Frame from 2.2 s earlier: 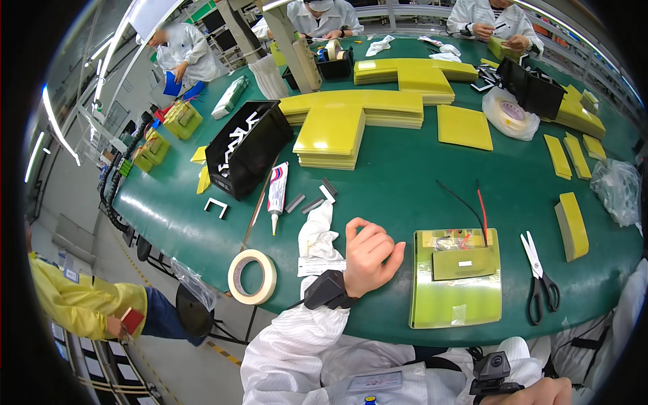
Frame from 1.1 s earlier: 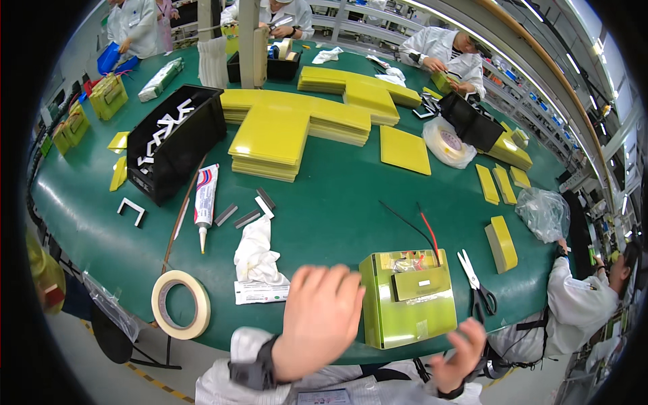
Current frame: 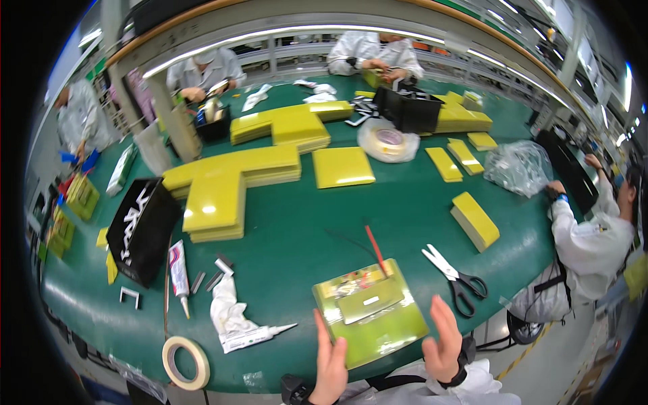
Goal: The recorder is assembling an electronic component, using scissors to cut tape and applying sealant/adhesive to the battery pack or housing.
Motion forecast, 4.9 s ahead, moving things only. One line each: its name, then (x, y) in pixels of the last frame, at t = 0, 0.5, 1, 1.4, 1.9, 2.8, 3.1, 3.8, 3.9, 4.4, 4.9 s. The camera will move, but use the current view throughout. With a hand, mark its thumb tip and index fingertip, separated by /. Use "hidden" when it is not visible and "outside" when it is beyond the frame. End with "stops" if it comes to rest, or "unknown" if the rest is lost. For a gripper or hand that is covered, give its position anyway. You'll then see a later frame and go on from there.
yellow battery pack with red and black wires: (371, 313) (351, 317) (353, 317) (346, 331) (378, 339) (374, 339) (374, 340) (375, 325) (374, 322) (365, 336) (322, 344)
left hand: (344, 342)/(324, 312) (319, 347)/(305, 324) (303, 327)/(308, 313) (304, 339)/(309, 325) (350, 373)/(332, 359) (377, 391)/(370, 369) (379, 393)/(371, 368) (377, 384)/(346, 329) (375, 378)/(341, 324) (357, 374)/(333, 332) (322, 378)/(301, 359)
right hand: (421, 339)/(421, 312) (400, 333)/(401, 299) (408, 317)/(401, 287) (386, 319)/(381, 291) (427, 338)/(410, 324) (423, 362)/(408, 353) (423, 364)/(409, 349) (414, 352)/(394, 314) (410, 346)/(391, 308) (391, 338)/(373, 308) (412, 337)/(406, 309)

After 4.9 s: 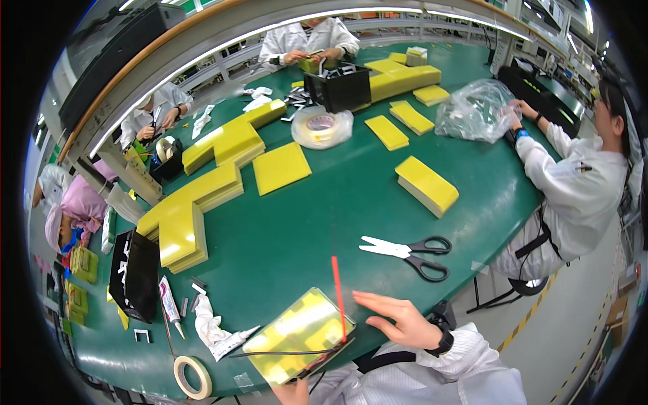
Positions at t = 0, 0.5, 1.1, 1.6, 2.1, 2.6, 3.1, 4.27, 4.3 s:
yellow battery pack with red and black wires: (300, 338) (279, 305) (264, 294) (274, 294) (281, 299) (278, 300) (282, 299) (310, 287) (310, 287)
left hand: (305, 370)/(283, 355) (278, 340)/(262, 326) (263, 327)/(256, 317) (262, 333)/(246, 318) (233, 335)/(238, 327) (238, 334)/(246, 330) (243, 334)/(252, 328) (292, 327)/(270, 319) (293, 327)/(272, 320)
right hand: (370, 324)/(355, 297) (354, 303)/(324, 280) (362, 302)/(347, 287) (351, 319)/(338, 299) (325, 309)/(324, 289) (331, 305)/(327, 290) (341, 304)/(331, 290) (372, 271)/(372, 264) (373, 271)/(372, 264)

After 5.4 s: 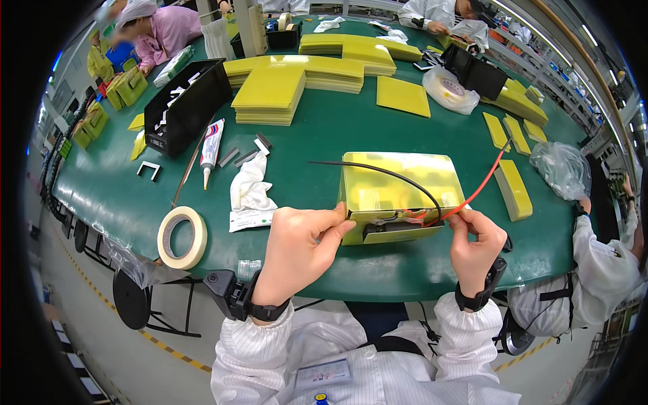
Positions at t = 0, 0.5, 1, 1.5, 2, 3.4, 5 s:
yellow battery pack with red and black wires: (400, 196) (407, 198) (418, 210) (429, 221) (421, 223) (432, 195) (405, 178)
left hand: (345, 223)/(342, 217) (344, 254)/(332, 231) (357, 255)/(352, 243) (358, 265)/(356, 254) (352, 264)/(348, 251) (411, 295)/(419, 281) (364, 224)/(356, 222)
right hand: (453, 214)/(457, 211) (444, 235)/(450, 222) (451, 239)/(453, 242) (459, 243)/(463, 253) (452, 243)/(455, 248) (430, 252)/(462, 236) (419, 242)/(436, 219)

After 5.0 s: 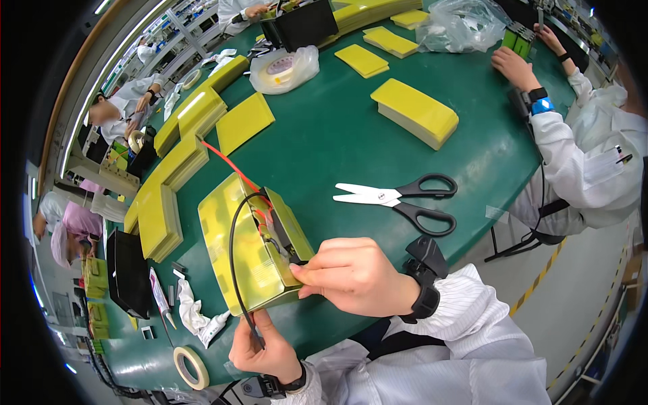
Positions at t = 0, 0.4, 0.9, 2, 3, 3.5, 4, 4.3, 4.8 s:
yellow battery pack with red and black wires: (253, 243) (257, 249) (256, 250) (254, 252) (274, 235) (293, 224) (307, 218) (314, 217) (306, 221)
left hand: (255, 306)/(252, 305) (253, 314)/(244, 308) (250, 313)/(246, 310) (282, 306)/(275, 300) (308, 307)/(278, 294) (331, 313)/(293, 290) (339, 316)/(323, 295) (354, 316)/(349, 309) (346, 313)/(303, 290)
right hand: (307, 293)/(296, 270) (309, 296)/(303, 277) (318, 286)/(297, 276) (325, 294)/(318, 267) (328, 292)/(328, 262) (350, 264)/(350, 260) (371, 255)/(371, 249) (363, 258)/(371, 256) (353, 271)/(356, 265)

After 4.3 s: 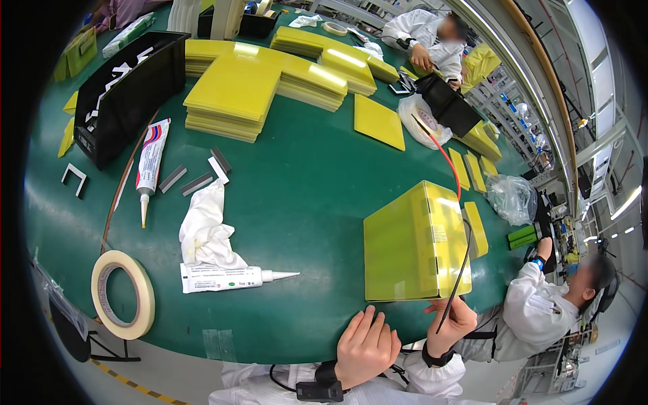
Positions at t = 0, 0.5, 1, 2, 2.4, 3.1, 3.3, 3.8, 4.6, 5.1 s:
yellow battery pack with red and black wires: (418, 245) (416, 244) (405, 245) (370, 233) (356, 235) (350, 243) (346, 245) (365, 245) (381, 231) (380, 248)
left hand: (391, 333)/(385, 326) (386, 328)/(376, 292) (374, 327)/(363, 293) (347, 323)/(340, 289) (341, 327)/(333, 291) (329, 330)/(320, 298) (323, 332)/(313, 301) (371, 319)/(350, 287) (387, 285)/(356, 266) (375, 303)/(346, 269)
right hand: (447, 292)/(438, 294) (422, 298)/(430, 295) (415, 295)/(425, 294) (386, 303)/(401, 286) (374, 306)/(386, 289) (386, 327)/(389, 299) (388, 328)/(392, 295) (385, 323)/(390, 300) (405, 305)/(402, 301) (406, 303)/(404, 298)

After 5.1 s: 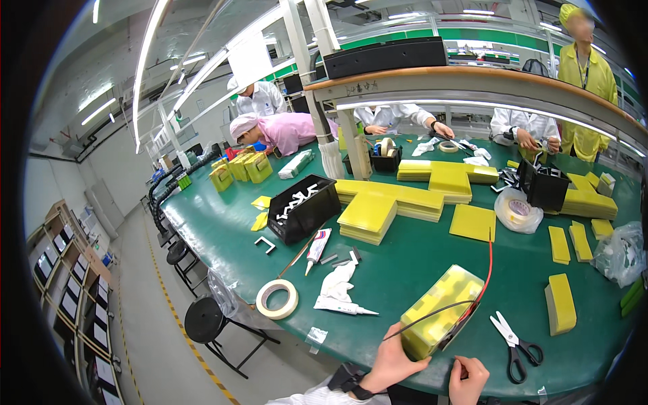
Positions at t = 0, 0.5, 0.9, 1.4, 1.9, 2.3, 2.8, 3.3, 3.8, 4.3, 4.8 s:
yellow battery pack with red and black wires: (441, 312) (403, 324) (394, 323) (393, 320) (411, 309) (413, 312) (417, 311) (417, 313) (415, 304) stops
white adhesive tube with red and blue stripes: (317, 248) (317, 248) (317, 248) (317, 248) (317, 248) (317, 248) (317, 248) (317, 248) (317, 248) (317, 247) (309, 231)
left hand: (429, 355)/(412, 322) (374, 360)/(376, 335) (367, 356)/(371, 346) (356, 354)/(363, 341) (365, 337)/(370, 327) (368, 342)/(374, 336) (372, 340)/(376, 335) (374, 341)/(375, 337) (338, 324)/(332, 325) (320, 251)/(305, 252) (305, 252)/(300, 234)
right hand: (459, 363)/(459, 359) (450, 371)/(469, 341) (455, 345)/(467, 303) (438, 348)/(446, 302) (441, 339)/(458, 300) (442, 337)/(461, 302) (445, 339)/(463, 306) (446, 341)/(463, 307) (467, 335)/(468, 315) (467, 332)/(464, 318) (466, 333)/(465, 327)

